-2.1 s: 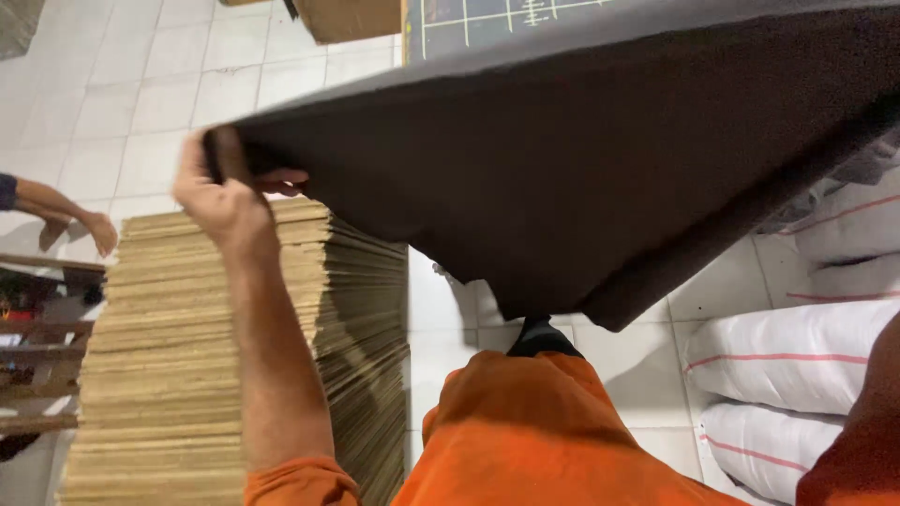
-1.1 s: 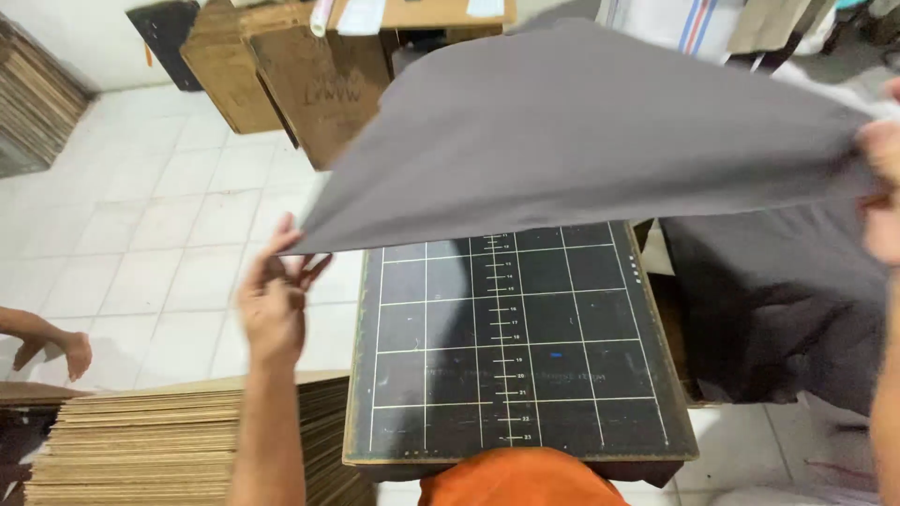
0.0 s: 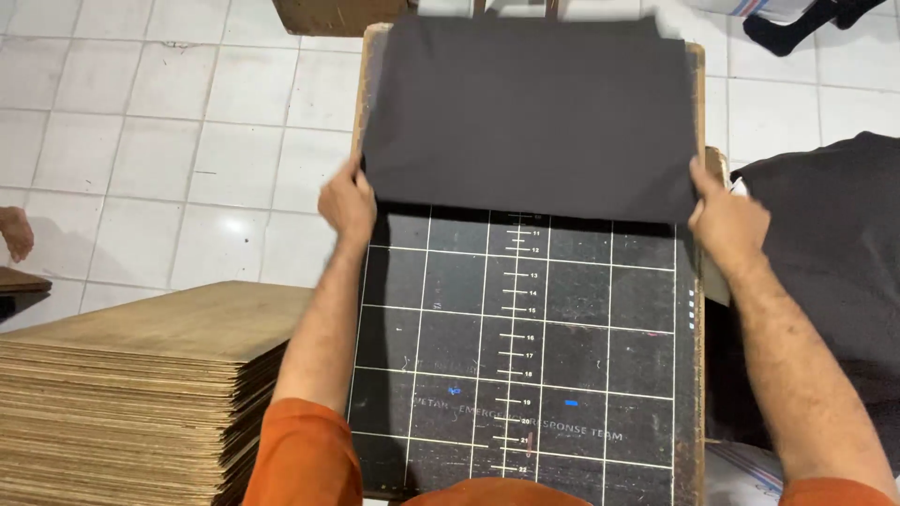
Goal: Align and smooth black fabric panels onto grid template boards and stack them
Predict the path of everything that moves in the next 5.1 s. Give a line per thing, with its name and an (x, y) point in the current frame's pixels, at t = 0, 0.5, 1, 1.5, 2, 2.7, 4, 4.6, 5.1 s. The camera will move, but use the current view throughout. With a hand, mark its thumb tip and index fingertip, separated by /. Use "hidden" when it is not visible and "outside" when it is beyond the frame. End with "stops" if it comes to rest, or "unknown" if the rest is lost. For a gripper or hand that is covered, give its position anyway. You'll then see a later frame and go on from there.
black fabric panel: (529, 119) (534, 212) (532, 290) (545, 316) (536, 343) (534, 364) (534, 393) (550, 364) (561, 321)
left hand: (356, 176)/(359, 152) (354, 321)/(359, 297) (334, 402)/(338, 383) (327, 435)/(334, 411) (328, 464)/(334, 440) (324, 501)/(297, 490) (481, 471)/(460, 435) (538, 479)/(528, 421) (463, 285)/(436, 245)
right hand: (703, 201)/(693, 161) (697, 357)/(687, 319) (684, 457)/(678, 416) (688, 487)/(706, 438) outside/(712, 464) outside/(705, 494) (653, 485)/(677, 453) (571, 492)/(587, 441) (582, 488)/(597, 439)

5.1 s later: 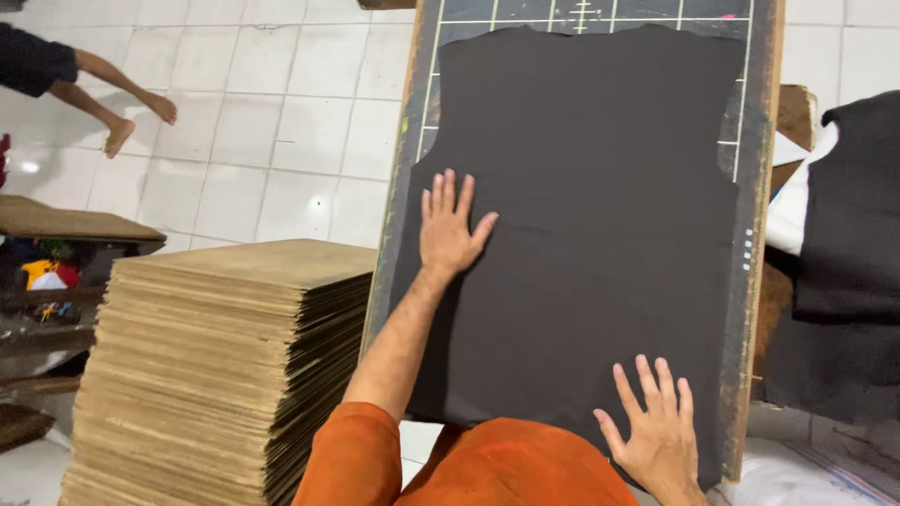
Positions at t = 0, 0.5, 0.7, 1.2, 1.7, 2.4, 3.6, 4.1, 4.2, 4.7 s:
black fabric panel: (577, 232) (567, 230) (568, 236) (567, 233) (564, 226) (571, 252) (608, 205) stops
left hand: (493, 217)/(469, 176) (497, 189)/(473, 151) (496, 172)/(471, 150) (438, 63)/(418, 60) (456, 48)/(427, 23) (598, 445)/(613, 389) (245, 476)/(238, 469) (246, 502)/outside (251, 498)/outside (257, 493)/(204, 505)
right hand: (600, 415)/(618, 367) (600, 411)/(615, 367) (600, 414)/(617, 370) (599, 408)/(613, 370) (600, 405)/(614, 368) (622, 409)/(655, 378) (417, 446)/(413, 417) (275, 322)/(270, 307) (281, 287)/(285, 279) (251, 278)/(253, 271)

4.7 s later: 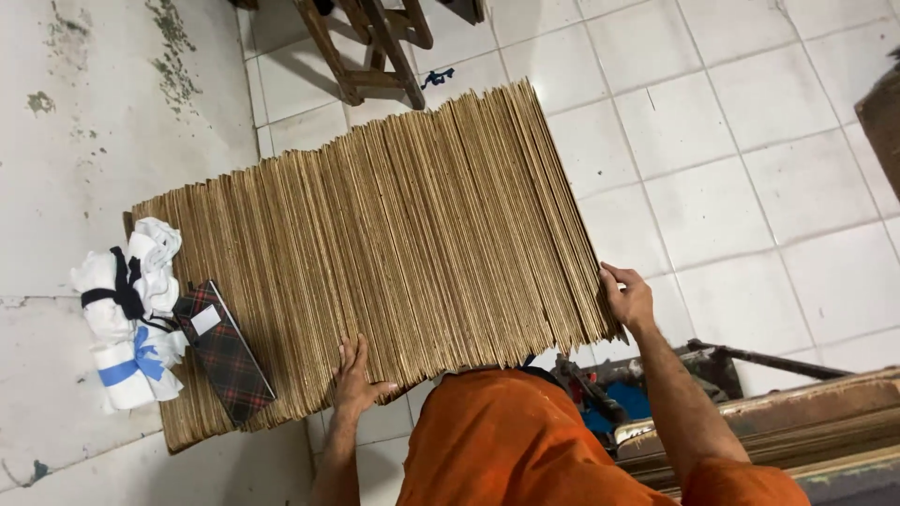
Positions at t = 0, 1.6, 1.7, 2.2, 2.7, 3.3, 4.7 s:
black grid template board: (577, 211) (783, 490) (752, 487) outside outside outside outside
left hand: (399, 384)/(359, 332) (386, 367)/(388, 374) (380, 371)/(368, 398) (550, 429)/(527, 440) (571, 452)/(573, 430) (592, 451)/(568, 437) (598, 463)/(586, 426)
right hand: (601, 271)/(604, 262) outside outside outside outside outside outside

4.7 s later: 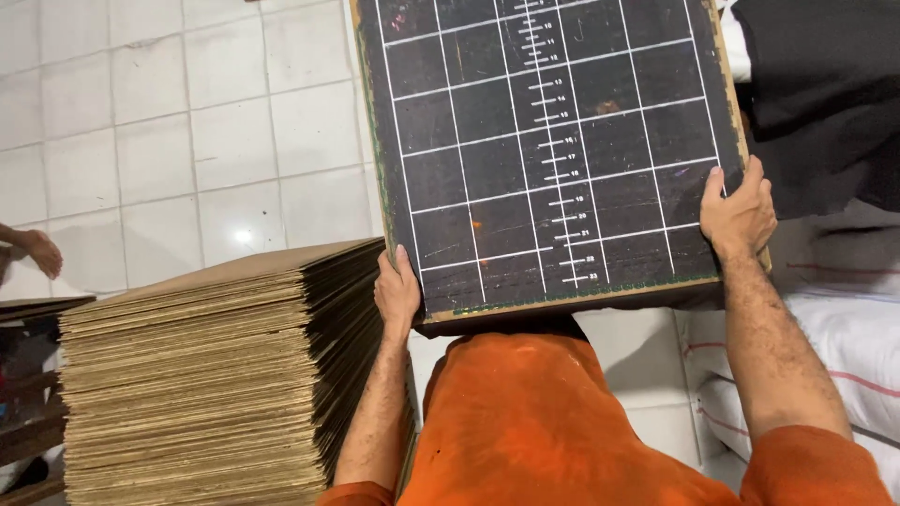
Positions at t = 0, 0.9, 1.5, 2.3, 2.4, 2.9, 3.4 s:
black fabric panel: (823, 91) (823, 91) (823, 91) outside outside outside outside
left hand: (400, 251)/(390, 252) (397, 252)/(375, 247) (584, 215)/(553, 187) (697, 198)/(675, 158) (696, 198)/(674, 158) (698, 196)/(680, 160) (875, 206)/(861, 193)
right hand: (717, 171)/(754, 158) (719, 172)/(751, 162) (722, 204)/(762, 162) (762, 230)/(771, 222) (755, 223)/(767, 214) (795, 216)/(794, 214) (845, 208)/(832, 210)

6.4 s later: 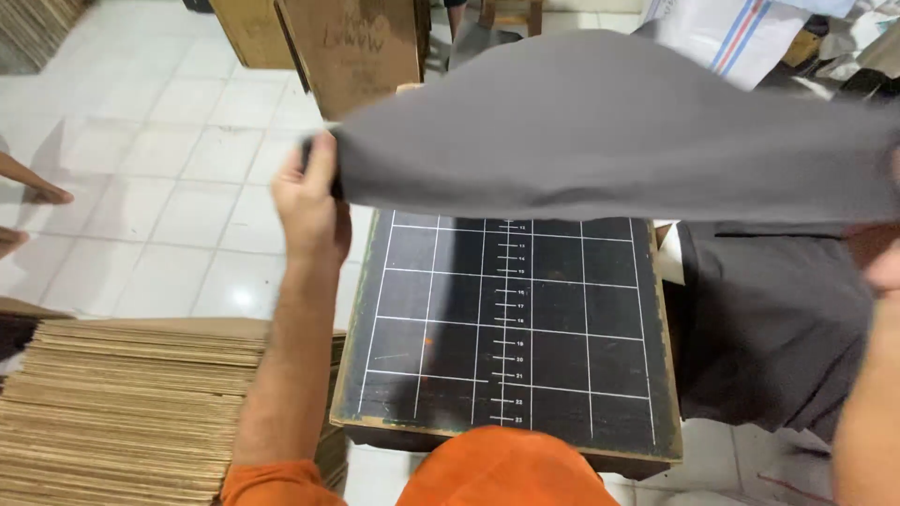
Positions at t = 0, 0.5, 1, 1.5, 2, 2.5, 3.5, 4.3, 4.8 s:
black fabric panel: (598, 141) (538, 142) (537, 112) (518, 173) (511, 234) (510, 249) (509, 272) (512, 285) (510, 287)
left hand: (328, 136)/(334, 133) (401, 144)/(404, 155) (386, 124)/(387, 133) (376, 266)/(384, 243) (350, 348)/(358, 324) (343, 375)/(351, 350) (330, 409)/(338, 379) (330, 436)/(304, 412) (332, 438)/(309, 415)

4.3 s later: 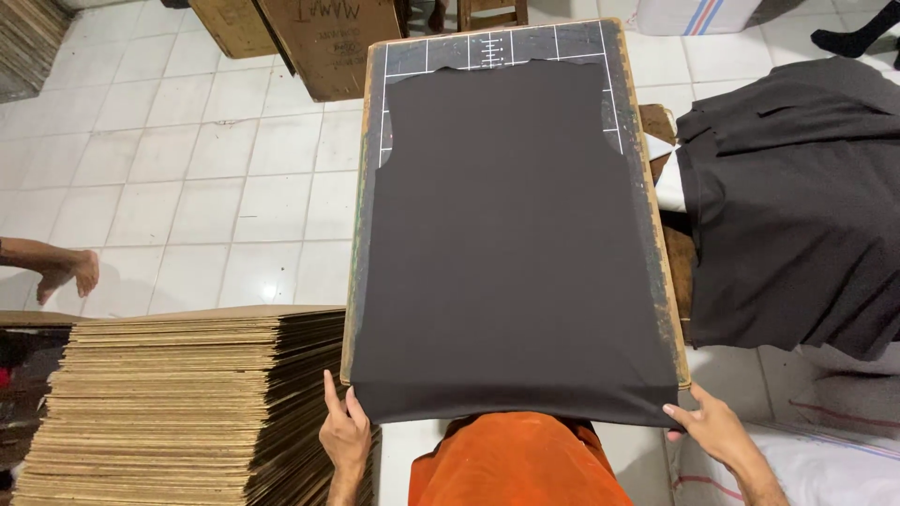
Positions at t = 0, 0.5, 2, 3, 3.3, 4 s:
black fabric panel: (506, 232) (505, 234) (502, 194) (499, 155) (490, 168) (494, 226)
left hand: (352, 394)/(324, 375) (354, 396)/(330, 377) (462, 310)/(438, 282) (406, 322)/(369, 307) (406, 317)/(370, 304) (365, 373)/(331, 363)
right hand: (667, 405)/(682, 382) (664, 405)/(667, 395) (619, 104)/(629, 97) (455, 83)/(455, 61) (440, 100)/(451, 69) (417, 422)/(390, 380)

